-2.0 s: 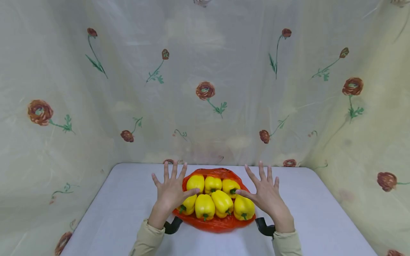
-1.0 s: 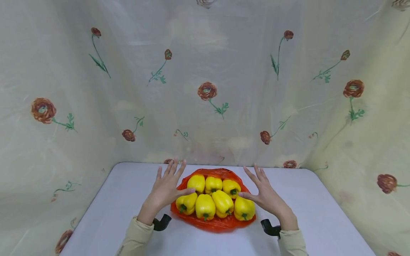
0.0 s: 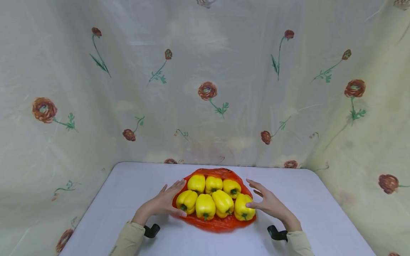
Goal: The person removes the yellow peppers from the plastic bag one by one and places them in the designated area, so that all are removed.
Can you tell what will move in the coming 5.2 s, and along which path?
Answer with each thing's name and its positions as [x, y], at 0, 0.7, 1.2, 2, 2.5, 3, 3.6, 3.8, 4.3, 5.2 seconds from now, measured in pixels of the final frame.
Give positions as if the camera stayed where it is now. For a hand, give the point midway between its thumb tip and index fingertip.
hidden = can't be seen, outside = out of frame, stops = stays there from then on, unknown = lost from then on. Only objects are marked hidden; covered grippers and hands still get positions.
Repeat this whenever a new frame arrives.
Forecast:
yellow bell pepper: [245, 207] [245, 207] [245, 207] [245, 207] [245, 207] [245, 207] [245, 205] [246, 203] [248, 199] [254, 192]
right hand: [246, 187] [245, 189] [246, 192] [245, 196] [246, 197] [247, 197] [247, 195] [247, 193] [249, 189] [255, 184]

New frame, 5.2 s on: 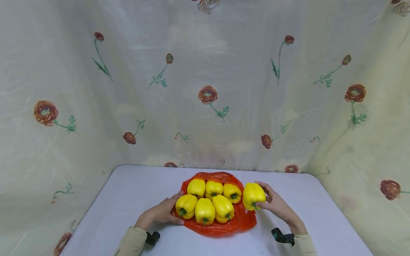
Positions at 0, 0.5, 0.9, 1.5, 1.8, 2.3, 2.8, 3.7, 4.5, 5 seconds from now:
yellow bell pepper: [254, 196] [259, 193] [260, 190] [264, 188] [264, 190] [263, 193] stops
right hand: [255, 188] [261, 185] [262, 183] [266, 180] [266, 182] [265, 186] [266, 188] [266, 188] [269, 187] [270, 187]

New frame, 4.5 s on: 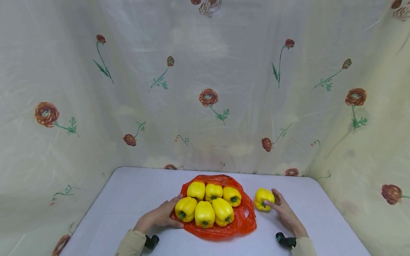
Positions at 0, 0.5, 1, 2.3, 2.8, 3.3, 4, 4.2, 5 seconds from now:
right hand: [269, 190] [270, 190] [271, 186] [252, 182] [242, 185] [235, 189] [227, 195] [226, 196] [224, 203]

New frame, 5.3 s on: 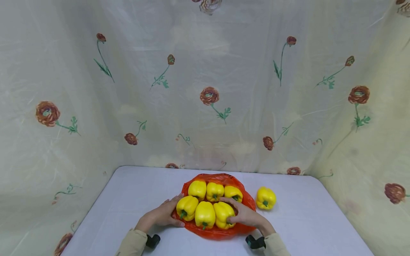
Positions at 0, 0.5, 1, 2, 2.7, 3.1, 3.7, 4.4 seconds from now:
yellow bell pepper: [224, 215] [224, 216] [224, 215] [228, 209] [237, 201] [247, 195] [267, 187] [286, 189]
right hand: [225, 204] [226, 205] [226, 204] [230, 199] [239, 191] [249, 186] [267, 180] [287, 181]

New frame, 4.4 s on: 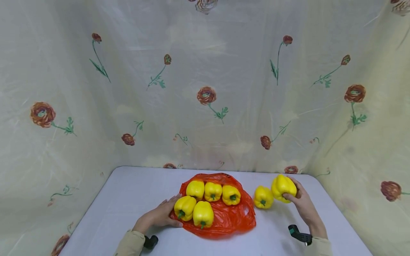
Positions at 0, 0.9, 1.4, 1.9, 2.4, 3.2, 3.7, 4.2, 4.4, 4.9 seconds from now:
yellow bell pepper: [284, 188] [285, 196] [284, 202] stops
right hand: [284, 180] [287, 187] [285, 192] [283, 193] [287, 190] [296, 183] [293, 177] [271, 175] [263, 176] [238, 183]

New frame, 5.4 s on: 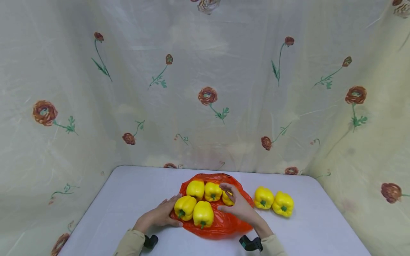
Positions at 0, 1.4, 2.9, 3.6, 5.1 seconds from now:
yellow bell pepper: [203, 214] [203, 214] [210, 207] [222, 198] [278, 183]
right hand: [222, 191] [209, 204] [215, 198] [226, 190] [280, 177]

